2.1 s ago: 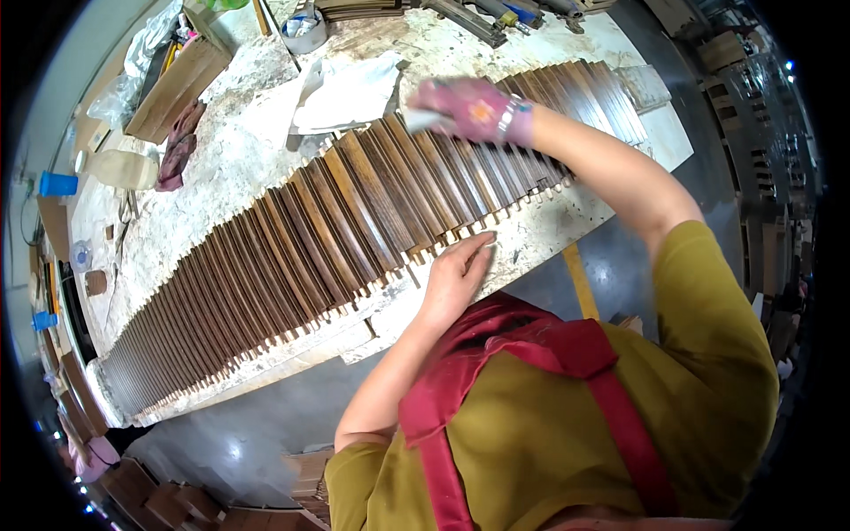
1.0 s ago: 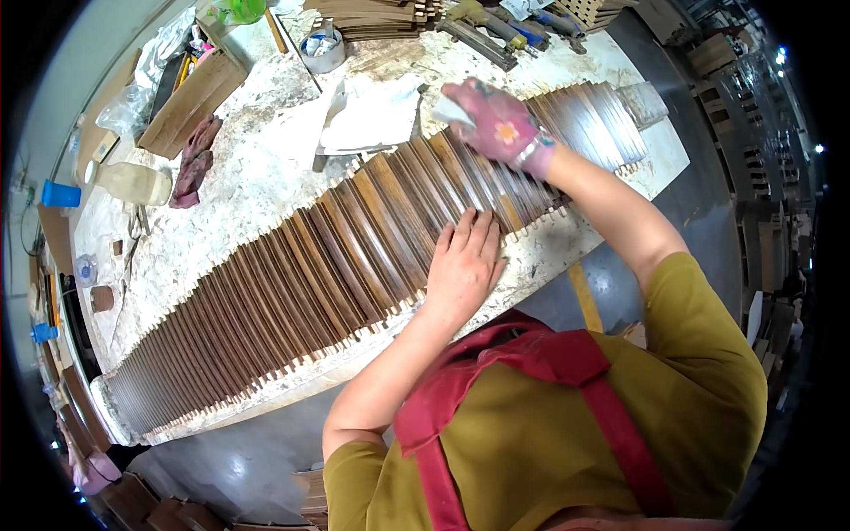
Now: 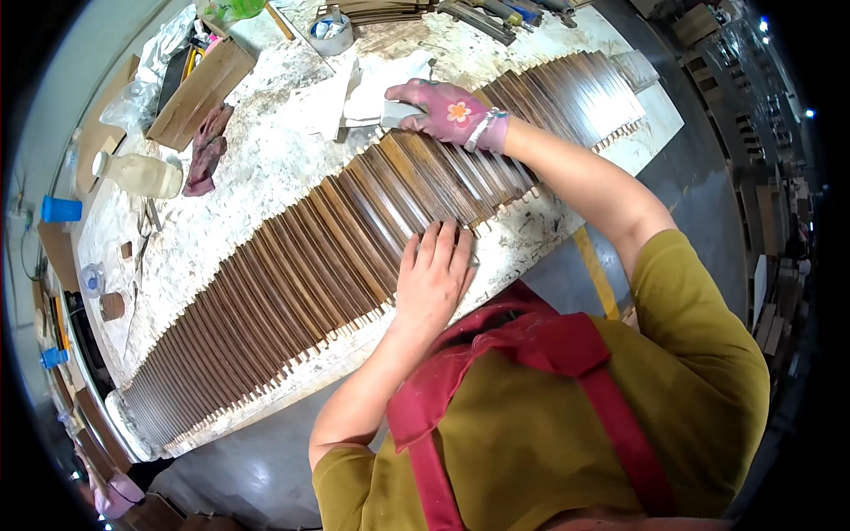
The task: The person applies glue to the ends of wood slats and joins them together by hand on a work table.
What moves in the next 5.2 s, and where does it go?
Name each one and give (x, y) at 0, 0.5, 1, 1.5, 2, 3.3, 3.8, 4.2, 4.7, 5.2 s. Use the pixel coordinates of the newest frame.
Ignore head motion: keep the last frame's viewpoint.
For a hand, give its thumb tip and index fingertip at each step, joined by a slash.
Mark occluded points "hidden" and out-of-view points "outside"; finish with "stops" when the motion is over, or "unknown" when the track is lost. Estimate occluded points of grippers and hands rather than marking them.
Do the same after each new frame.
grey sanding block: (398, 114) (378, 121) (382, 132) (357, 166) (376, 156) (328, 175) (310, 184) (308, 171) (289, 232) (182, 337)
left hand: (472, 272)/(466, 235) (452, 262)/(445, 218) (454, 262)/(447, 218) (403, 291)/(377, 246) (373, 304)/(317, 271) (374, 273)/(364, 235) (411, 289)/(402, 244) (363, 326)/(345, 292) (244, 392)/(213, 383) (185, 416)/(164, 412)
right hand: (403, 125)/(389, 97) (387, 132)/(383, 110) (390, 135)/(384, 109) (363, 171)/(355, 143) (380, 170)/(363, 140) (338, 174)/(327, 145) (323, 190)/(307, 157) (314, 181)/(315, 148) (286, 231)/(285, 199) (188, 338)/(176, 310)

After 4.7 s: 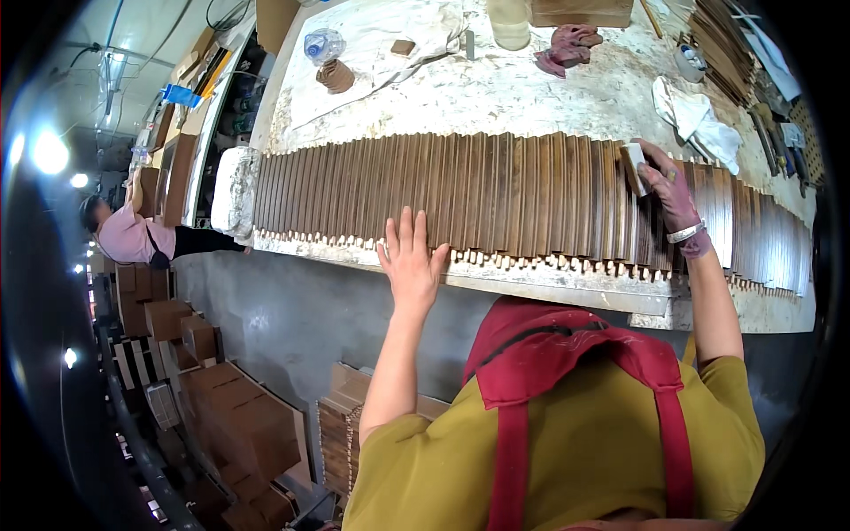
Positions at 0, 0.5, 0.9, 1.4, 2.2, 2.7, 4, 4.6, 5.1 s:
grey sanding block: (635, 169) (446, 152) (410, 84) (351, 95) (343, 104) stops
white wiping cloth: (696, 122) (696, 122) (696, 122) (696, 122) (687, 115) (710, 120) (302, 201) (280, 139) (273, 163)
left hand: (443, 248)/(419, 215) (330, 221)/(307, 201) (326, 221)/(306, 202) (315, 224)/(301, 210) (299, 220)/(284, 205) (309, 197)/(285, 181) (288, 224)/(273, 217) (281, 219)/(263, 214) (286, 226)/(262, 214)
right hand: (639, 166)/(634, 143) (456, 158)/(455, 128) (416, 92)/(423, 76) (350, 99)/(366, 96) (677, 108)/(701, 92) (729, 92)/(722, 73) (268, 181)/(264, 181) (269, 148)/(272, 147) (264, 164)/(260, 156)

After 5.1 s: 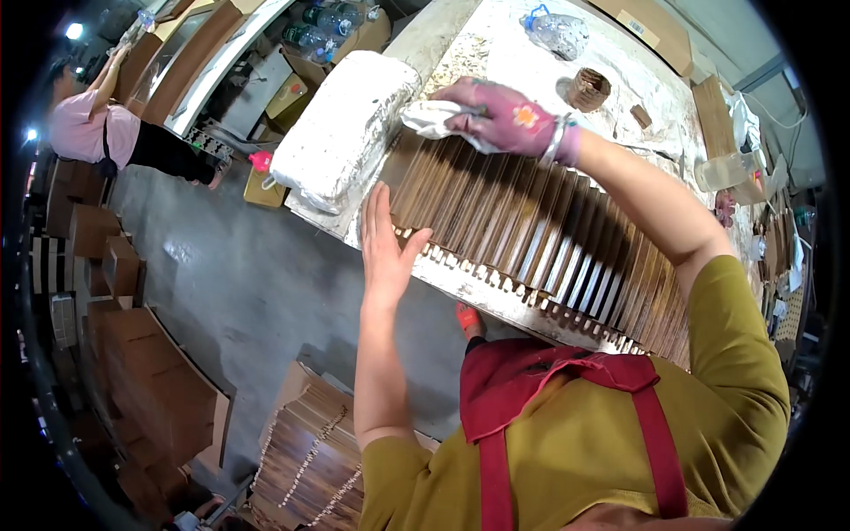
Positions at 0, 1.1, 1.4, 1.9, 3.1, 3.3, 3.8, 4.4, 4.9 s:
white wiping cloth: (441, 119) (480, 310) (554, 246) (576, 209) (754, 383) (758, 391) (726, 426) (728, 383) (724, 367)
loose white thread: hidden hidden hidden hidden (632, 307) (454, 326) (568, 406) (509, 372) hidden
left hand: (423, 228)/(386, 189) (429, 251)/(383, 187) (444, 252)/(390, 195) (455, 255)/(411, 202) (599, 300)/(572, 344) (376, 312)/(383, 352) (620, 374)/(624, 354) (442, 402)/(446, 418) (333, 379)/(321, 370)
right hand: (451, 119)/(439, 98) (423, 296)/(404, 275) (475, 218)/(456, 192) (507, 148)/(503, 127) (713, 310)/(701, 285) (718, 313)/(706, 290) (689, 334)/(665, 307) (712, 293)/(698, 270) (688, 302)/(703, 254)

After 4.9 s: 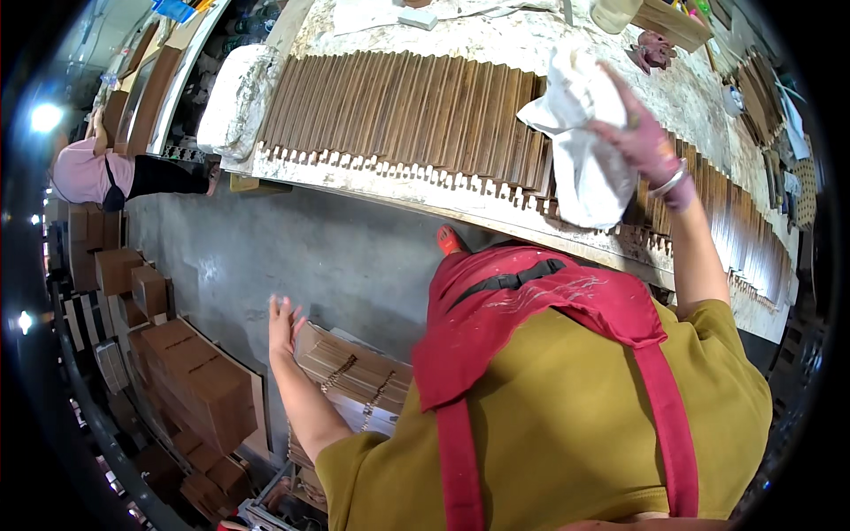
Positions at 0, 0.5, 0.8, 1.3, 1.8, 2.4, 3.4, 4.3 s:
white wiping cloth: (582, 139) (577, 145) (552, 144) (453, 136) (448, 109) (450, 171) (563, 100) (619, 116)
left hand: (294, 308)/(288, 305) (272, 263)/(278, 265) (300, 258)/(285, 244) (452, 196)/(446, 172) (416, 175)/(406, 144) (431, 198)/(423, 173) (465, 196)/(459, 162) (396, 43)/(393, 42)
right hand: (583, 125)/(593, 73) (585, 131)/(580, 101) (565, 152)/(547, 106) (437, 119)/(419, 102) (420, 80)/(418, 80) (436, 160)/(421, 148) (541, 60)/(537, 40) (606, 116)/(615, 98)

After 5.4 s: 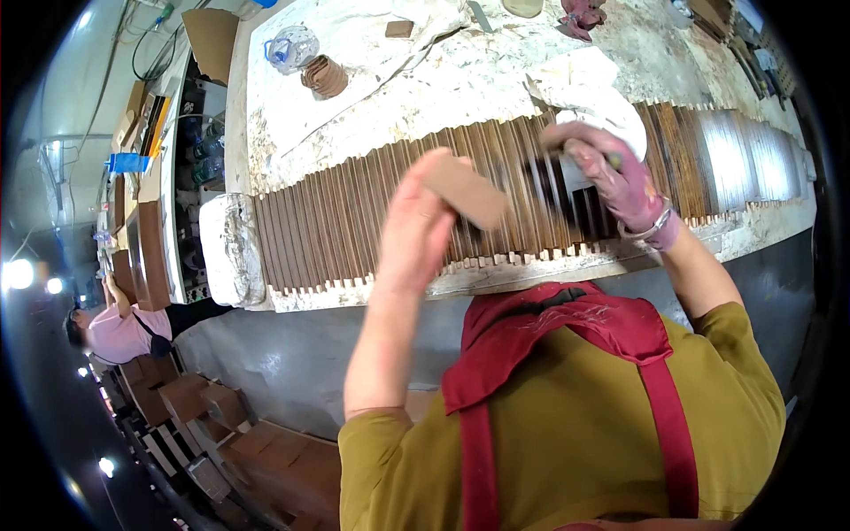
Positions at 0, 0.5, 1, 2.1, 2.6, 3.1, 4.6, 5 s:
grey sanding block: (466, 191) (481, 170) (462, 198) (468, 211) (436, 134) (365, 96) (361, 116) (361, 116)
left hand: (435, 182)/(445, 148) (467, 264)/(461, 242) (469, 263)/(464, 243) (469, 263)/(466, 243) (468, 266)/(464, 247) (391, 235)/(390, 225) (363, 125)/(363, 109) (380, 113)/(368, 94)
right hand: (574, 152)/(552, 139) (492, 187)/(482, 150) (483, 196)/(443, 176) (486, 217)/(459, 183) (442, 146)/(450, 129) (370, 108)/(376, 88) (381, 68)/(389, 62) (385, 60)/(390, 59)

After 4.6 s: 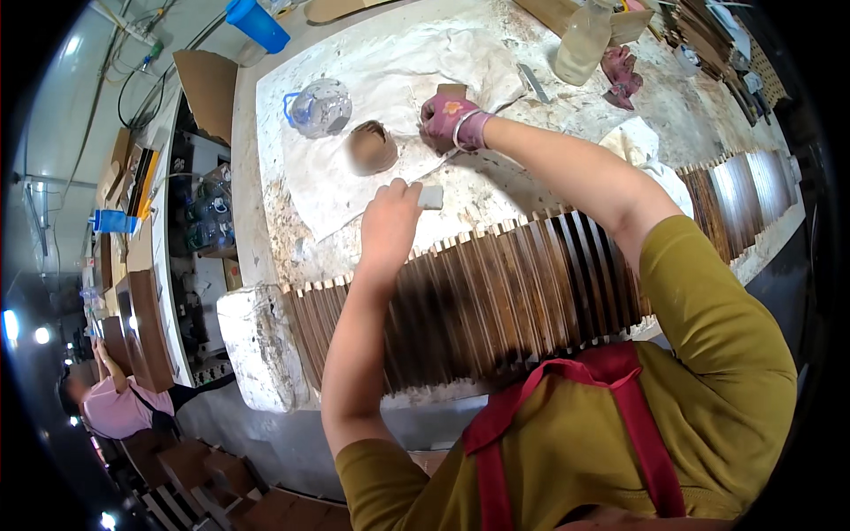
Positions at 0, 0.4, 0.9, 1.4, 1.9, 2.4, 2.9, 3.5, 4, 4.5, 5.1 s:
thin applicator stick: hidden (439, 141) (462, 130) (372, 119) (377, 118) (376, 134) (379, 127) (538, 214) (555, 264) (542, 286) (550, 276)
left hand: (418, 209)/(416, 190) (437, 195)/(420, 172) (449, 184)/(429, 178) (447, 245)/(430, 224) (417, 306)/(409, 290) (433, 306)/(425, 291) (433, 318)/(432, 303) (455, 339)/(453, 325) (461, 338)/(456, 324) (462, 338)/(456, 323) unknown
right hand: (424, 139)/(428, 130) (436, 131)/(438, 129) (471, 109)/(472, 114) (377, 106)/(378, 105) (376, 101)/(379, 102) (375, 118)/(379, 118) (384, 110)/(388, 114) (551, 190)/(548, 199) (578, 247)/(568, 244) (563, 271)/(557, 266) (567, 263)/(563, 257)

